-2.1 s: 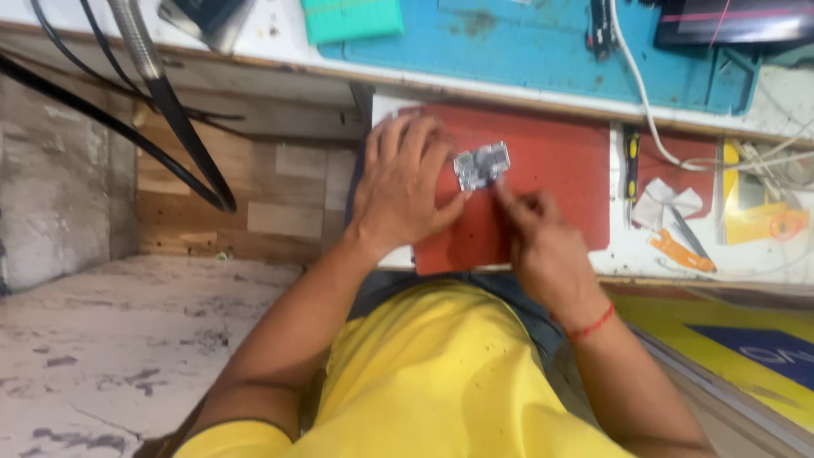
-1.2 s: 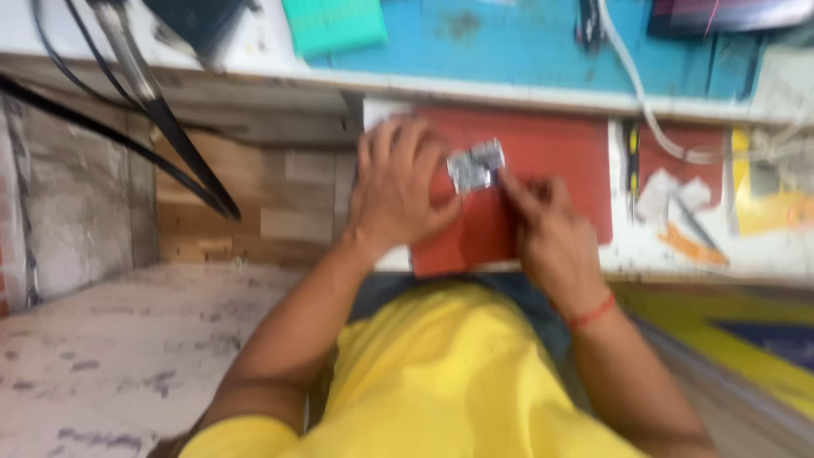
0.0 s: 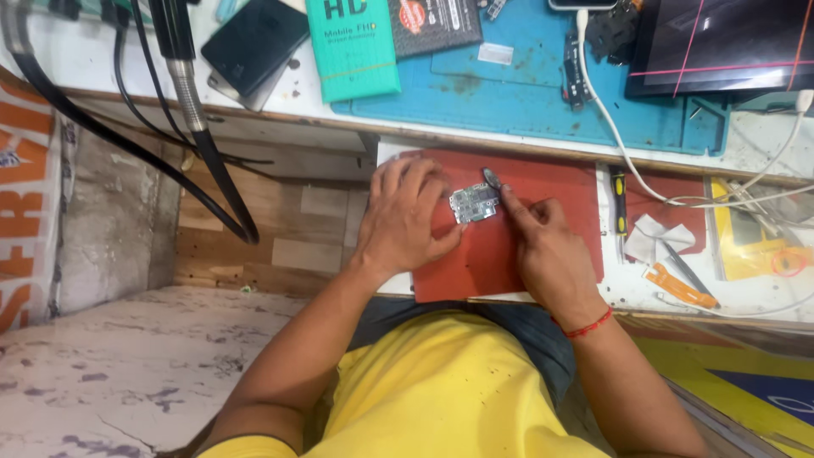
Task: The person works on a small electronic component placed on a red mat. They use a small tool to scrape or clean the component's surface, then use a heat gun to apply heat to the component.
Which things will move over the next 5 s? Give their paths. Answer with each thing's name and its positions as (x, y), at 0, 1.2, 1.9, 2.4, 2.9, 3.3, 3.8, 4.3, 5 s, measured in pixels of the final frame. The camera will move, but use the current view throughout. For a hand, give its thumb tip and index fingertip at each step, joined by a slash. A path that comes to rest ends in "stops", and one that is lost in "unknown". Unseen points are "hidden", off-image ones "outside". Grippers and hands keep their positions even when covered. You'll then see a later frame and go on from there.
purple-handled cleaning brush: (499, 187) (503, 188) (503, 193) (492, 196) (472, 213) (500, 189) (494, 183) (502, 201) (481, 225)
right hand: (528, 234)/(504, 193) (528, 238)/(504, 196) (530, 247)/(505, 203) (521, 248)/(494, 204) (511, 254)/(476, 211) (524, 239)/(503, 198) (523, 242)/(499, 200) (524, 250)/(507, 205) (521, 263)/(488, 218)

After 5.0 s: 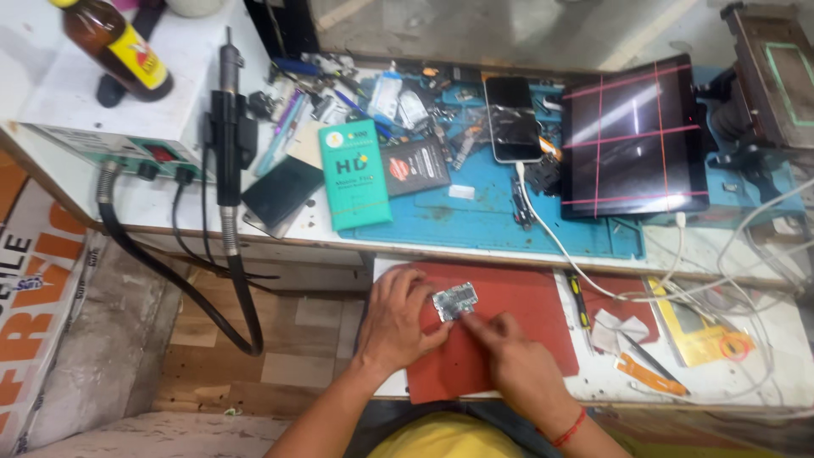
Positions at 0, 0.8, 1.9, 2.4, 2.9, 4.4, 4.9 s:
purple-handled cleaning brush: (460, 314) (468, 302) (469, 279) (460, 279) (459, 307) (459, 290) (474, 293)
right hand: (499, 347)/(465, 307) (495, 332)/(470, 299) (499, 316)/(476, 284) (491, 321)/(467, 290) (490, 342)/(456, 302) (497, 334)/(469, 296) (498, 341)/(477, 303)

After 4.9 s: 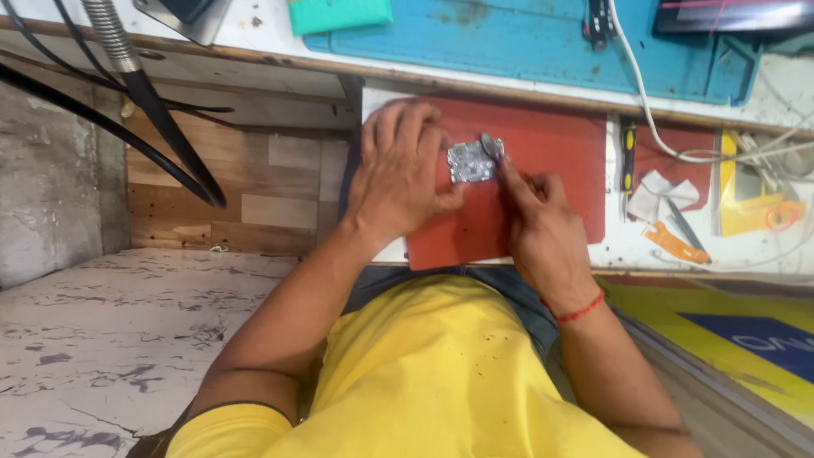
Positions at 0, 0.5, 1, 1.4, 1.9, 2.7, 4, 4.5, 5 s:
purple-handled cleaning brush: (499, 158) (508, 143) (502, 141) (503, 157) (499, 149) (494, 155) (473, 175) (472, 172) (480, 170)
left hand: (459, 195)/(441, 149) (465, 185)/(441, 146) (468, 184)/(443, 146) (465, 188)/(444, 144) (463, 185)/(443, 149) (460, 186)/(444, 143) (455, 185)/(445, 144) (457, 185)/(447, 138) (454, 178)/(445, 141)
right hand: (521, 218)/(501, 171) (530, 196)/(508, 148) (528, 205)/(503, 155) (526, 203)/(504, 155) (527, 196)/(503, 157) (530, 203)/(496, 159) (518, 215)/(476, 172) (513, 208)/(476, 164) (519, 207)/(484, 165)

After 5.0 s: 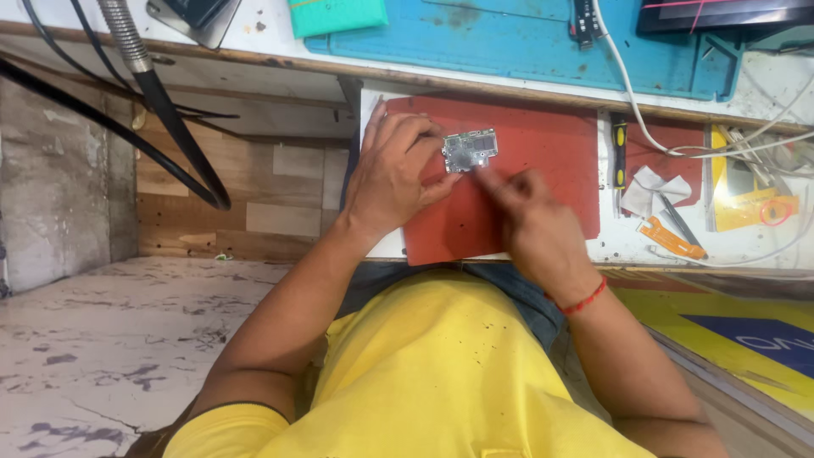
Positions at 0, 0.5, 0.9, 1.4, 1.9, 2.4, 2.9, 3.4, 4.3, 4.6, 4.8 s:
purple-handled cleaning brush: (476, 169) (490, 148) (476, 168) (472, 168) (467, 178) (466, 167) (472, 160) (464, 169) stops
right hand: (514, 206)/(480, 164) (528, 201)/(498, 150) (510, 218)/(483, 174) (512, 210)/(478, 166) (513, 212)/(472, 169) (505, 212)/(474, 169) (509, 198)/(480, 157) (506, 210)/(471, 168) stops

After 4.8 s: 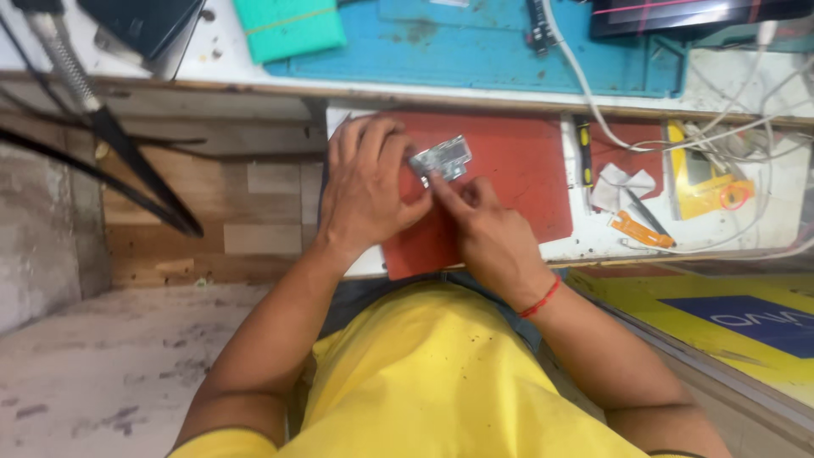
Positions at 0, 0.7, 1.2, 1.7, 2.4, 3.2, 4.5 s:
purple-handled cleaning brush: (431, 176) (436, 165) (427, 159) (469, 156) (460, 169) (452, 170) (438, 176)
left hand: (424, 194)/(406, 147) (422, 192)/(404, 151) (423, 196)/(406, 147) (429, 197)/(411, 155) (407, 400)/(371, 397) (348, 360)/(348, 401) (433, 195)/(408, 152)
right hand: (476, 219)/(437, 173) (473, 219)/(442, 174) (461, 213)/(436, 171) (501, 205)/(475, 163) (488, 210)/(465, 173) (487, 213)/(461, 176) (480, 214)/(442, 171)

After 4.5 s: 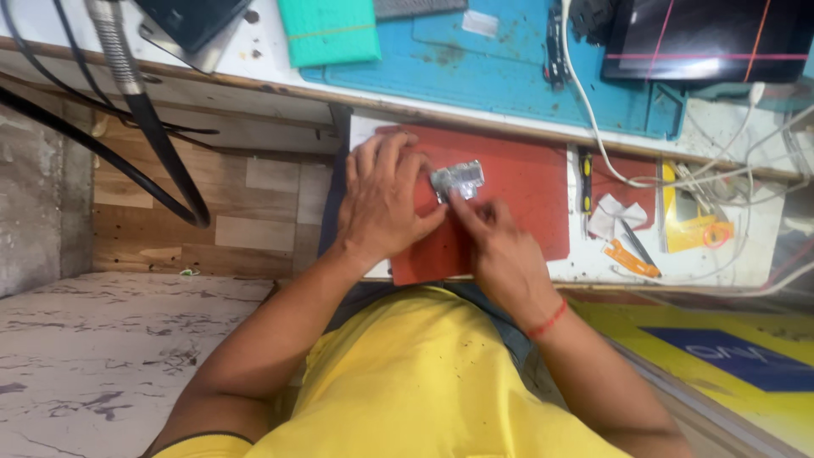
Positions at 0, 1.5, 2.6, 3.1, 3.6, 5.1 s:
purple-handled cleaning brush: (449, 192) (468, 188) (477, 170) (468, 185) (449, 195) (478, 186)
right hand: (485, 233)/(454, 188) (494, 229)/(467, 187) (503, 214)/(482, 176) (496, 228)/(470, 184) (486, 226)/(451, 187) (494, 201)/(492, 173)

